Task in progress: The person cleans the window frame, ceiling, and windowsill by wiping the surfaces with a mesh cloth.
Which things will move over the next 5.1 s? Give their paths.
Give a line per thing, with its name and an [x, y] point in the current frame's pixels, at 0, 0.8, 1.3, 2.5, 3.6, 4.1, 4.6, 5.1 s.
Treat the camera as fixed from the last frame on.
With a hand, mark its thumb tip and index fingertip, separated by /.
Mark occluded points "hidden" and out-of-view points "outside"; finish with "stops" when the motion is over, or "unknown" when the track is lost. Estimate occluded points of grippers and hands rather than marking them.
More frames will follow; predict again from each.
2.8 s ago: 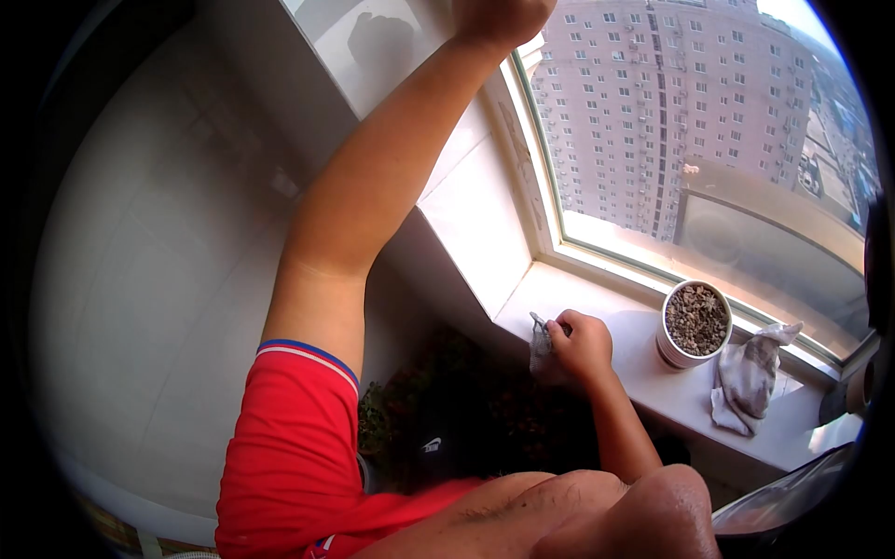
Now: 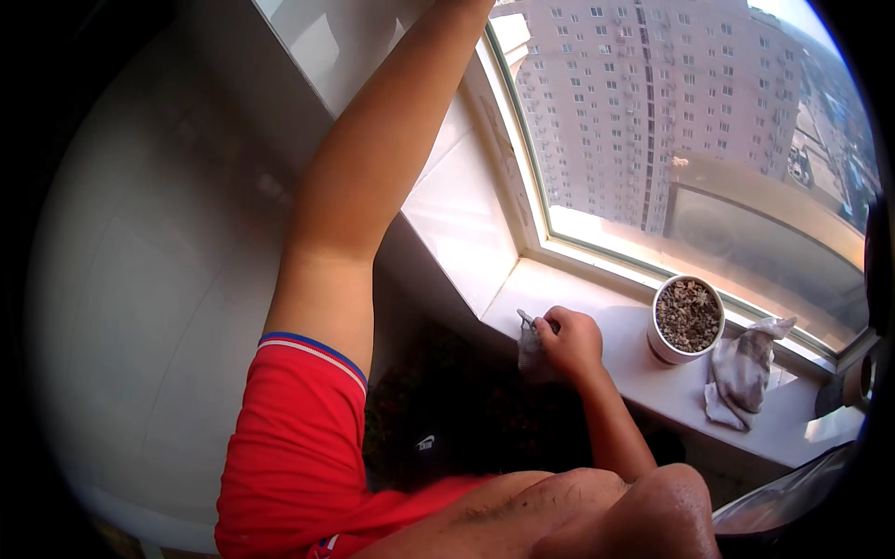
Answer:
gray mesh cloth: [530, 345] [531, 347] [531, 348] [530, 347] [567, 301] [561, 261] [554, 222] [545, 185]
left hand: outside outside outside outside [569, 302]/[565, 291] outside outside [547, 190]/[542, 187]
right hand: [538, 321]/[547, 325] [538, 322]/[547, 325] [537, 322]/[546, 326] [536, 322]/[545, 325] [582, 294]/[577, 284] [544, 315]/[546, 314] stops

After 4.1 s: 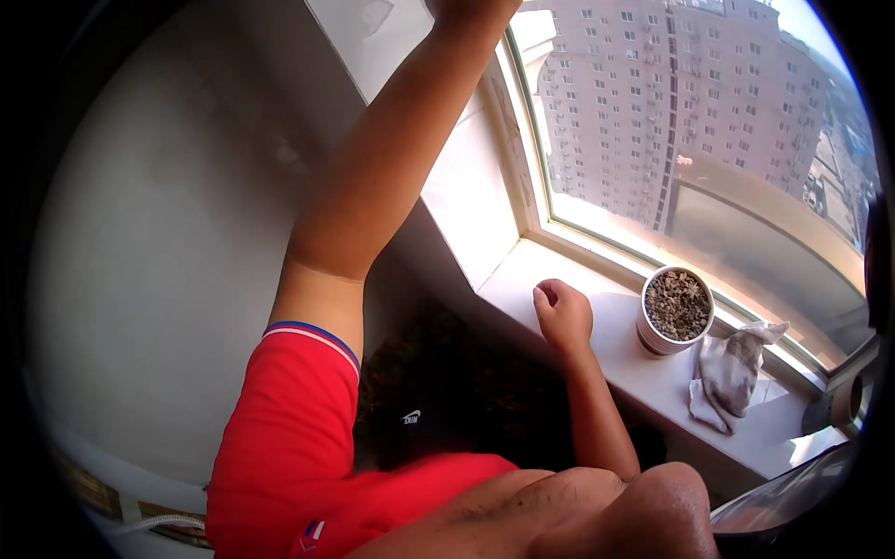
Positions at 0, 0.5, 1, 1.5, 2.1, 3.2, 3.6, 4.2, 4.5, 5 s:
gray mesh cloth: [558, 241] [554, 204] [549, 169] [506, 196] [506, 137] [518, 127] [520, 216] [510, 122] [539, 101] hidden
left hand: outside outside [550, 173]/[546, 170] [517, 214]/[506, 191] [558, 171]/[512, 134] [540, 156]/[519, 121] [519, 229]/[514, 213] [401, 234]/[386, 212] [411, 224]/[393, 204] [410, 228]/[395, 207]
right hand: [537, 291]/[540, 292] [536, 292]/[540, 292] [533, 295]/[536, 295] [531, 296]/[535, 295] [531, 299]/[534, 296] [532, 298]/[537, 292] [541, 287]/[558, 266] [499, 111]/[522, 110] [512, 107]/[549, 115] [515, 98]/[540, 97]

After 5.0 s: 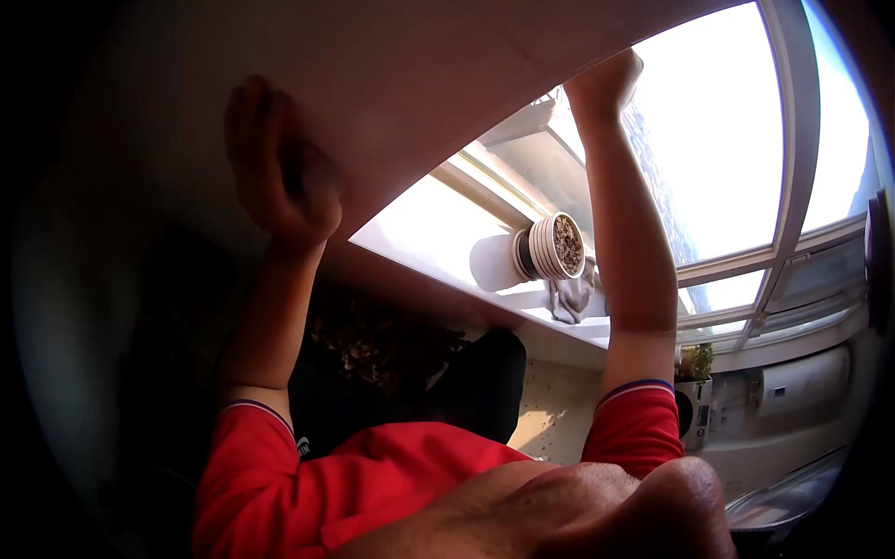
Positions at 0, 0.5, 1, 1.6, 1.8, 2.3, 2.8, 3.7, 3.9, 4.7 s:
left hand: [305, 149]/[278, 95] [297, 150]/[279, 100] [288, 154]/[282, 108] [283, 156]/[283, 115] [282, 159]/[287, 116] [269, 159]/[279, 121] [273, 159]/[282, 123] [260, 159]/[274, 127] stops
right hand: [556, 20]/[576, 41] [562, 16]/outside [555, 37]/[562, 27] [548, 21]/[549, 20] [541, 27]/[547, 26] [545, 37]/[557, 31] [563, 23]/[568, 15] [543, 39]/[555, 28] [549, 28]/[551, 43] [520, 35]/[548, 43]

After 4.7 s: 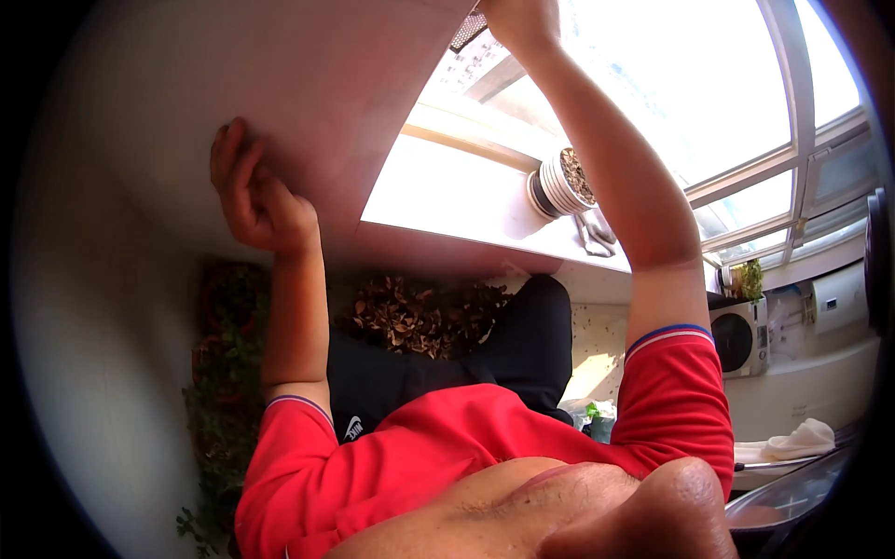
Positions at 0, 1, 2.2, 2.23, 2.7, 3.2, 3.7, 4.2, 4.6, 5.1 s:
gray mesh cloth: [470, 28] outside hidden hidden hidden hidden hidden [524, 3] outside [500, 7]

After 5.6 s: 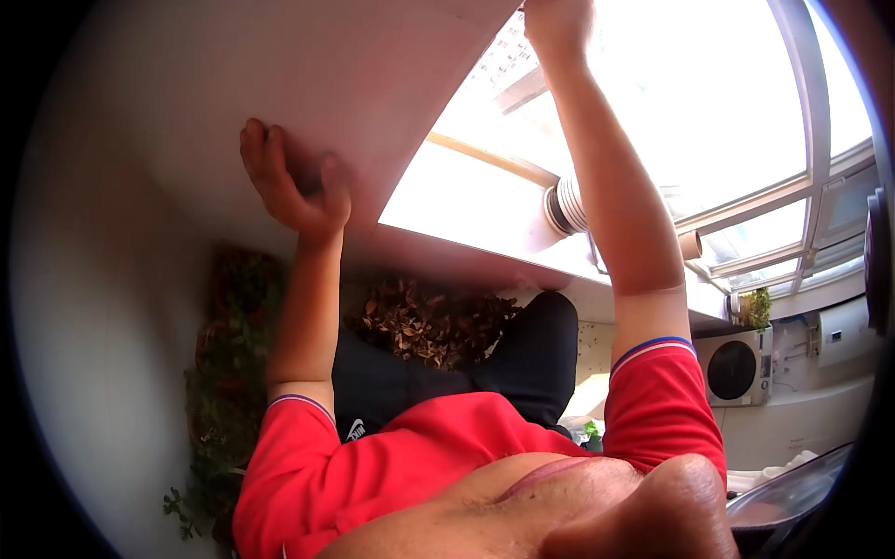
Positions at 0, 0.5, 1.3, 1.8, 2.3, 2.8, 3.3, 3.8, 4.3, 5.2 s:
gray mesh cloth: hidden hidden [479, 159] [478, 169] outside hidden hidden hidden hidden hidden
left hand: [330, 153]/[273, 125] [312, 156]/[273, 126] [361, 220]/[362, 191] [487, 159]/[471, 150] outside outside outside outside outside outside
right hand: outside/[521, 1] outside [480, 165]/[481, 163] [474, 192]/[467, 177] [460, 200]/[452, 195] [455, 203]/[450, 202] stops

